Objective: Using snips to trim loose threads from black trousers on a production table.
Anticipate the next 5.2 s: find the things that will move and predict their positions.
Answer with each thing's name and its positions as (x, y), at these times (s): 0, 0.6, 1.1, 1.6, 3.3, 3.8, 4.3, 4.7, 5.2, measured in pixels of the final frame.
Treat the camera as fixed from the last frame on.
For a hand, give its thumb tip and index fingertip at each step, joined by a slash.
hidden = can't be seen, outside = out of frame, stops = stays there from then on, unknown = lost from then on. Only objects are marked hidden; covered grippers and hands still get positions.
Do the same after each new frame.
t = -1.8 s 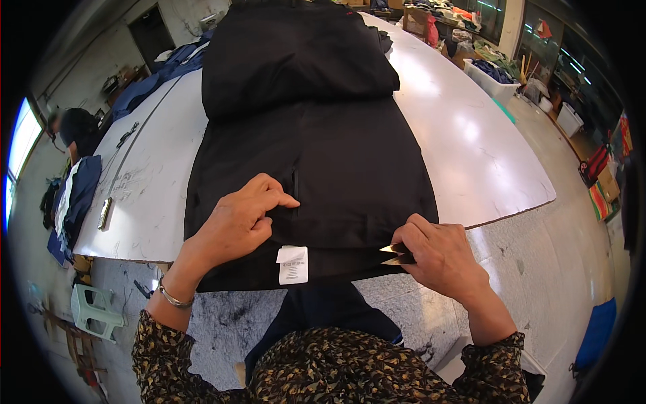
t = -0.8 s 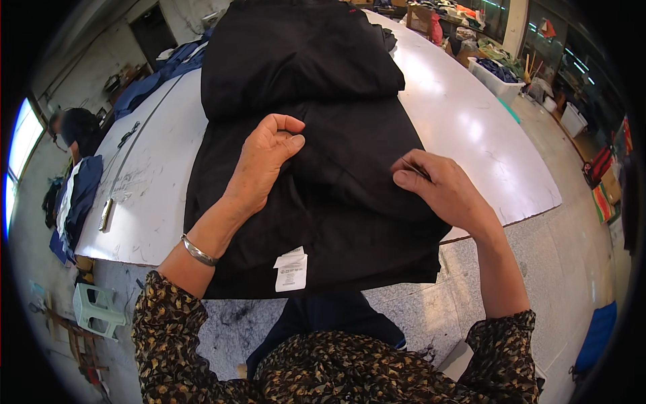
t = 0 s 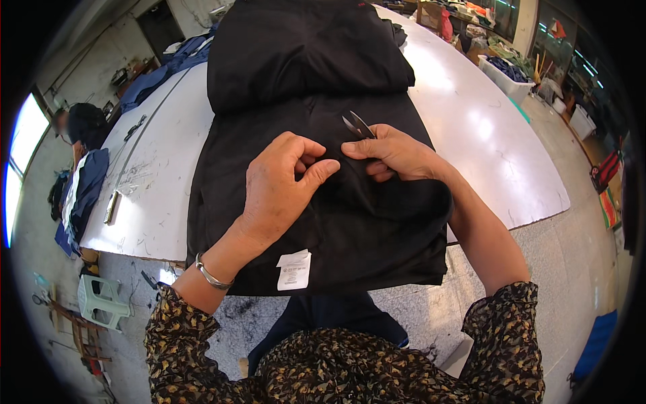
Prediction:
black trousers: (328, 192) (318, 187) (320, 186) (314, 190) (318, 190) (324, 175) (332, 180) stops
thread snips: (363, 131) (365, 134) (360, 134) (340, 145) (399, 128) (449, 187) (459, 162) (441, 176) (443, 179)
left hand: (329, 159)/(319, 156) (315, 149)/(316, 155) (288, 130)/(295, 140) (292, 123)/(299, 129) (170, 263)/(162, 241) (380, 245)/(385, 218) (393, 246)/(408, 233) (399, 244)/(405, 241) (395, 250)/(402, 243)
right hand: (342, 148)/(371, 149) (342, 153)/(372, 152) (352, 135)/(351, 136) (351, 152)/(354, 137) (381, 146)/(379, 139) (434, 211)/(447, 199) (434, 150)/(431, 164) (430, 150)/(417, 150) (432, 156)/(419, 157)

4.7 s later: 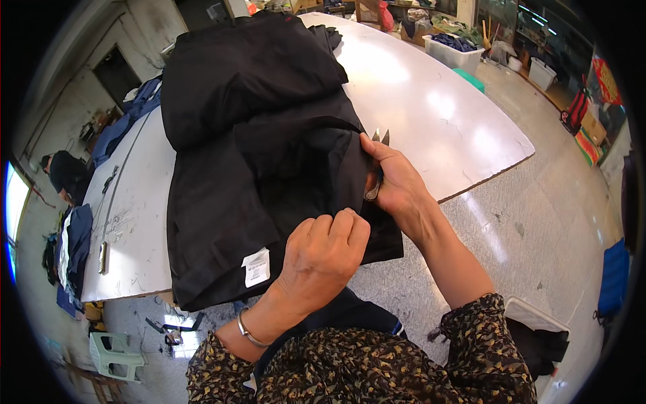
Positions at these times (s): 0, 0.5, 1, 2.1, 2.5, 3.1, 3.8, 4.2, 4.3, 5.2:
black trousers: (275, 182) (274, 184) (277, 184) (256, 176) (273, 164) (258, 181) (280, 187) (267, 183) (268, 183) (275, 191)
thread snips: (378, 157) (381, 158) (381, 165) (380, 164) (382, 160) (386, 151) (387, 151) (388, 151) (386, 151) (377, 197)
left hand: (346, 227)/(350, 223) (346, 234)/(349, 225) (345, 222)/(338, 214) (315, 184)/(318, 192) (296, 207)/(299, 204) (345, 173)/(335, 166) (269, 166)/(270, 164) (354, 189)/(334, 183) (350, 187)/(332, 189) (363, 221)/(354, 229)
right hand: (362, 135)/(349, 139) (365, 140)/(352, 144) (368, 143)/(354, 147) (369, 144)/(353, 149) (368, 144)/(354, 148) (366, 148)/(365, 149) (366, 150)/(365, 153) (366, 152)/(366, 153) (364, 153)/(364, 153) (379, 209)/(382, 183)

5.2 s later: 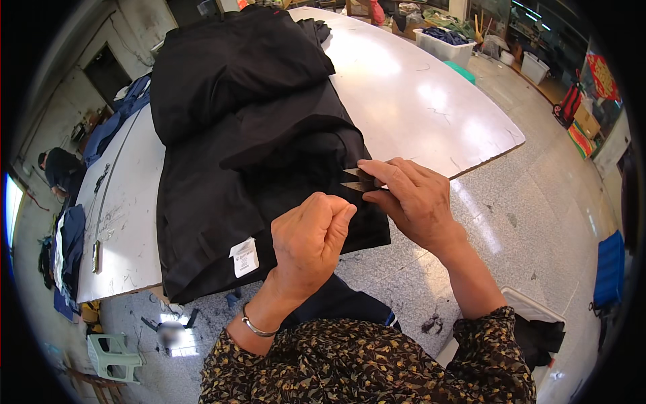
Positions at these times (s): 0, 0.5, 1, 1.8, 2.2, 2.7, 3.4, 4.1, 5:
black trousers: (262, 177) (262, 177) (264, 176) (258, 173) (298, 197) (284, 203) (274, 171) (273, 166) (258, 190)
thread snips: (365, 182) (391, 159) (382, 138) (379, 139) (382, 139) (397, 157) (402, 171) (400, 168) (379, 181)
left hand: (350, 205)/(341, 214) (421, 285)/(409, 277) (406, 269)/(401, 256) (338, 154)/(334, 146) (289, 139)/(299, 156) (269, 187)/(267, 156) (318, 221)/(309, 187) (333, 180)/(330, 187) (399, 253)/(380, 251)
right hand: (367, 194)/(370, 166) (388, 170)/(386, 156) (361, 142)/(360, 142) (355, 151)/(355, 140) (362, 150)/(359, 142) (370, 180)/(386, 179) (390, 169)/(403, 183) (391, 169)/(394, 182) (377, 193)/(389, 178)

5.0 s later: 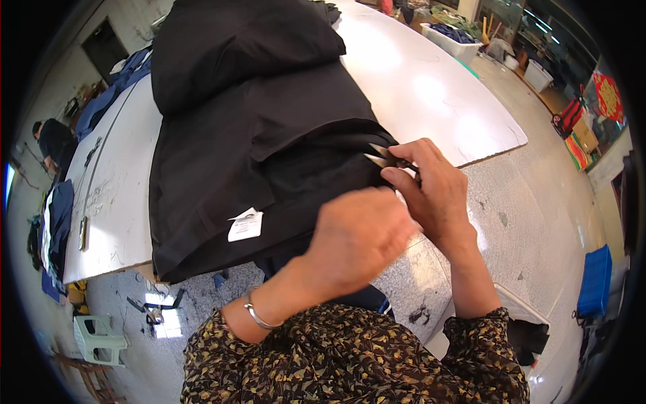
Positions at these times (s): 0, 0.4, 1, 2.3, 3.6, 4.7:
black trousers: (264, 157) (264, 157) (262, 167) (258, 158) (248, 162) (219, 165)
thread snips: (392, 160) (389, 174) (321, 245) (348, 126) (351, 124) (222, 169)
left hand: (411, 232)/(390, 230) (249, 217)/(251, 197) (173, 181)/(169, 185) (258, 211)/(250, 200) (162, 159)/(183, 149) (178, 195)/(180, 169)
right hand: (389, 172)/(402, 157) (364, 185)/(369, 168) (330, 230)/(298, 217) (326, 102)/(309, 102) (331, 99)/(309, 101) (206, 191)/(213, 192)

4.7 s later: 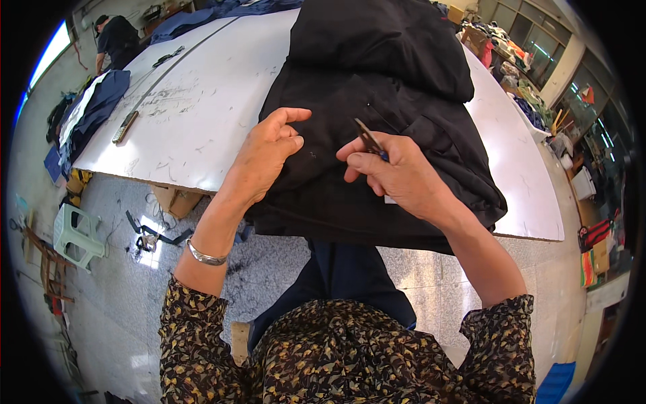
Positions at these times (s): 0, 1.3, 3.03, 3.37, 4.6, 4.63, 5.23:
black trousers: (348, 136) (373, 151) (374, 146) (374, 146) (370, 145) (370, 145) (333, 155)
thread snips: (373, 144) (360, 119) (367, 140) (365, 144) (322, 220) (322, 219) (346, 119)
left hand: (300, 141)/(307, 119) (321, 152)/(315, 148) (178, 180)/(176, 197) (190, 196)/(179, 190) (278, 95)/(290, 100) (277, 95)/(289, 100) (280, 96)/(287, 107)
right hand: (352, 155)/(347, 158) (335, 132)/(341, 143) (362, 150)/(376, 131) (359, 155)/(372, 135) (334, 209)/(343, 203) (332, 209)/(342, 201) (325, 131)/(340, 119)

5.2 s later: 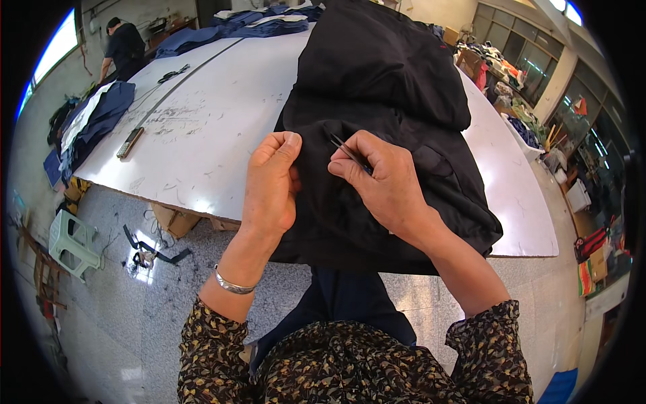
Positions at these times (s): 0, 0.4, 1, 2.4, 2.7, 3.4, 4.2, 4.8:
black trousers: (338, 187) (343, 191) (349, 204) (359, 181) (370, 182) (377, 185) (366, 190) (369, 186)
thread snips: (353, 157) (371, 161) (361, 158) (339, 240) (333, 241) (332, 253) (336, 127) (365, 125)
left hand: (292, 132)/(299, 142) (292, 138)/(299, 151) (325, 178)/(323, 167) (201, 196)/(189, 191) (290, 182)/(295, 190) (280, 165)/(307, 155) (305, 144)/(333, 149) (289, 142)/(324, 145)
right hand: (334, 167)/(347, 157) (340, 164)/(351, 170) (329, 169)/(339, 181) (334, 255)/(334, 219) (343, 248)/(333, 223) (347, 249)/(341, 232) (334, 134)/(338, 128) (351, 132)/(349, 137)

